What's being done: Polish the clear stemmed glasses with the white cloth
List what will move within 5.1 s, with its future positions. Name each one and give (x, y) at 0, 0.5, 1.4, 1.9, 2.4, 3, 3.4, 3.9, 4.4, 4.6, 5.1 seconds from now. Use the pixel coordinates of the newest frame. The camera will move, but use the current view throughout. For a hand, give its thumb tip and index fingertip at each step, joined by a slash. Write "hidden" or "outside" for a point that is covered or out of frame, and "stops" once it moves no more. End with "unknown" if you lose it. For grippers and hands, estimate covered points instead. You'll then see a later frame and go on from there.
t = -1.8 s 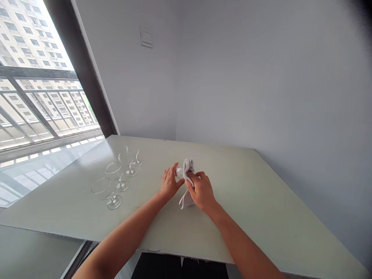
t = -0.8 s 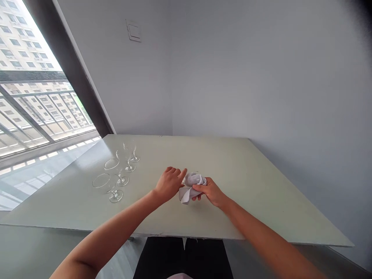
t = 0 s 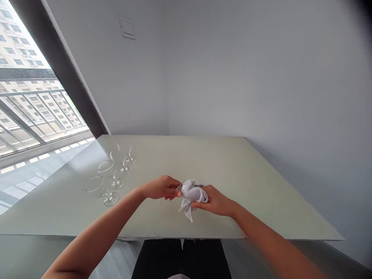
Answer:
white cloth: (192, 197) (191, 190) (180, 178) (178, 181) (177, 184) (183, 192) (189, 191) (192, 187) (175, 199) (178, 196) (178, 197)
clear stemmed glass: (185, 190) (188, 181) (186, 191) (189, 179) (190, 170) (183, 173) (174, 169) (174, 175) (163, 179) (165, 181) (157, 166)
left hand: (183, 194)/(179, 198) (183, 184)/(181, 180) (180, 189)/(180, 195) (183, 187)/(185, 181) (186, 179)/(186, 174) (187, 177)/(185, 165) (182, 175)/(180, 166) (180, 175)/(181, 168) (165, 173)/(179, 176) (166, 174)/(180, 177) (166, 164)/(163, 159)
right hand: (194, 206)/(193, 205) (192, 194)/(190, 197) (187, 195)/(181, 183) unknown

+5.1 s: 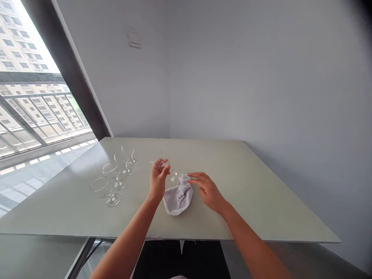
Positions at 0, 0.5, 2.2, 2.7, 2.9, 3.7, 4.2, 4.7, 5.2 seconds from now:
white cloth: (179, 197) (183, 195) (196, 182) (201, 180) (202, 180) (182, 185) (188, 189) (186, 189) (188, 197)
clear stemmed glass: (162, 165) (212, 159) (246, 150) stops
clear stemmed glass: (129, 155) (129, 155) (129, 155) (141, 153) (146, 153) (182, 167) (186, 173) (187, 176) (183, 181)
left hand: (168, 165)/(165, 160) (189, 183)/(182, 165) unknown
right hand: (197, 185)/(185, 181) (207, 162)/(206, 160) (203, 168)/(205, 168) (206, 165)/(206, 167) (206, 165)/(206, 166) (186, 180)/(183, 168) (191, 178)/(187, 177) (190, 183)/(188, 182) (192, 186)/(189, 186)

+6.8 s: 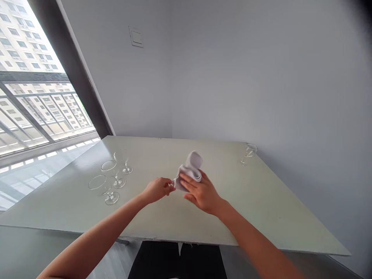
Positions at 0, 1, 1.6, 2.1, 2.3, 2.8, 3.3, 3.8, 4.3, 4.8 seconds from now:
white cloth: (189, 170) (203, 161) (193, 170) (195, 176) (199, 174) (204, 178) (208, 167) (191, 171) (191, 175) (191, 168)
clear stemmed glass: (181, 182) (192, 167) (191, 163) (188, 164) (189, 162) (193, 164) (180, 159) (177, 161) (178, 164) (172, 162)
left hand: (173, 187)/(170, 193) (191, 170)/(197, 172) (188, 166)/(194, 169) (190, 164)/(194, 168) (193, 165)/(194, 167) (203, 174)/(200, 168) (189, 166)/(185, 164) (188, 165)/(184, 164) (188, 166)/(184, 165) (181, 161)/(182, 163)
right hand: (188, 192)/(181, 181) (194, 172)/(191, 161) (191, 178)/(189, 178) (199, 175)/(200, 176) (202, 173)/(204, 174) (207, 170)/(208, 172) (219, 168)/(219, 163) (197, 170)/(192, 169) (197, 171)/(197, 172) (188, 180)/(183, 178)

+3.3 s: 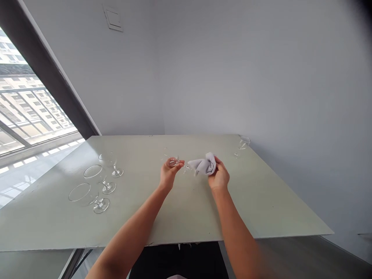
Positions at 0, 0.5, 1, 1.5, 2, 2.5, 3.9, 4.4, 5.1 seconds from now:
white cloth: (203, 165) (185, 172) (185, 176) (185, 168) (174, 190) (174, 190) (169, 189) (187, 185) (190, 188)
clear stemmed glass: (173, 160) (171, 163) (172, 165) (166, 163) (172, 163) (201, 153) (231, 147) stops
clear stemmed glass: (110, 164) (110, 164) (110, 164) (110, 164) (110, 164) (110, 164) (110, 164) (110, 164) (139, 158)
left hand: (183, 165)/(178, 162) (182, 164)/(178, 163) (182, 164)/(178, 164) (174, 160)/(175, 162) (181, 163)/(177, 160) (192, 174)/(187, 166) (156, 162)/(154, 158) (126, 164)/(110, 170) (142, 159)/(139, 160)
right hand: (214, 164)/(214, 159) (192, 169)/(186, 167) (192, 169)/(192, 170) (183, 179)/(178, 178) (188, 168)/(183, 161) (202, 160)/(200, 159) (172, 194)/(171, 186) (195, 179)/(190, 182) (191, 184)/(195, 184)

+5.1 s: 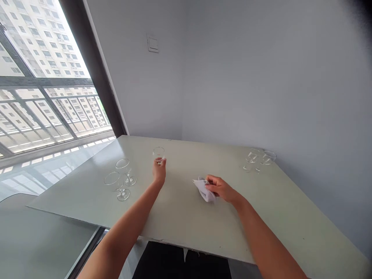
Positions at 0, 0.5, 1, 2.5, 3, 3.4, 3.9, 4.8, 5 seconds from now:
white cloth: (205, 190) (208, 185) (194, 187) (197, 192) (194, 195) (198, 189) (206, 178) (200, 174) (199, 173)
clear stemmed glass: (159, 157) (192, 170) (195, 177) (197, 181) (194, 181) (198, 176) (187, 182) (195, 179) (195, 175)
left hand: (161, 158)/(159, 159) (190, 175)/(188, 175) (188, 180)/(190, 176) (190, 183)/(189, 184) (187, 183)/(184, 185) (189, 177)/(190, 177) (183, 183)/(184, 189) (190, 187)/(192, 178) (191, 183)/(190, 171)
right hand: (205, 189)/(209, 190) (218, 168)/(216, 174) (197, 184)/(195, 183) (199, 187)/(198, 186) (196, 197)/(197, 197) (200, 187)/(199, 188) (208, 183)/(202, 179) (207, 167)/(206, 171) (208, 171)/(201, 171)

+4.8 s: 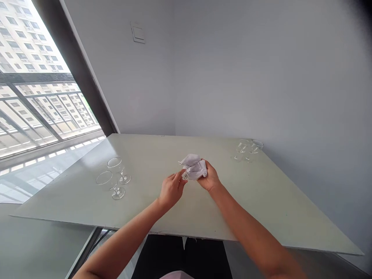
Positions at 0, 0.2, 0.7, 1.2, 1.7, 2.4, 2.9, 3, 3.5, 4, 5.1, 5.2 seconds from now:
white cloth: (194, 167) (193, 166) (189, 174) (186, 181) (197, 171) (194, 179) (194, 180) (192, 182) (177, 199) stops
clear stemmed glass: (189, 172) (189, 168) (187, 165) (176, 171) (169, 173) (168, 159) (176, 184) (170, 173) (180, 161) (228, 150) (225, 149) (225, 149)
left hand: (185, 180)/(186, 171) (186, 177)/(184, 165) (185, 179)/(183, 164) (184, 175)/(177, 166) (174, 169)/(168, 167) (177, 167)/(176, 160) (187, 180)/(180, 174) (183, 174)/(174, 169) (190, 167)/(182, 159) (186, 179)/(184, 165) (121, 194)/(98, 196) (118, 191)/(95, 191)
right hand: (200, 159)/(200, 163) (201, 163)/(194, 164) (187, 172)/(183, 171) (183, 185)/(182, 184) (198, 177)/(193, 175) (191, 176)/(189, 173) (196, 172)/(190, 176) (194, 173)/(190, 175) (186, 170)/(186, 170) (223, 156)/(223, 157) (200, 178)/(201, 182) (190, 189)/(188, 189)

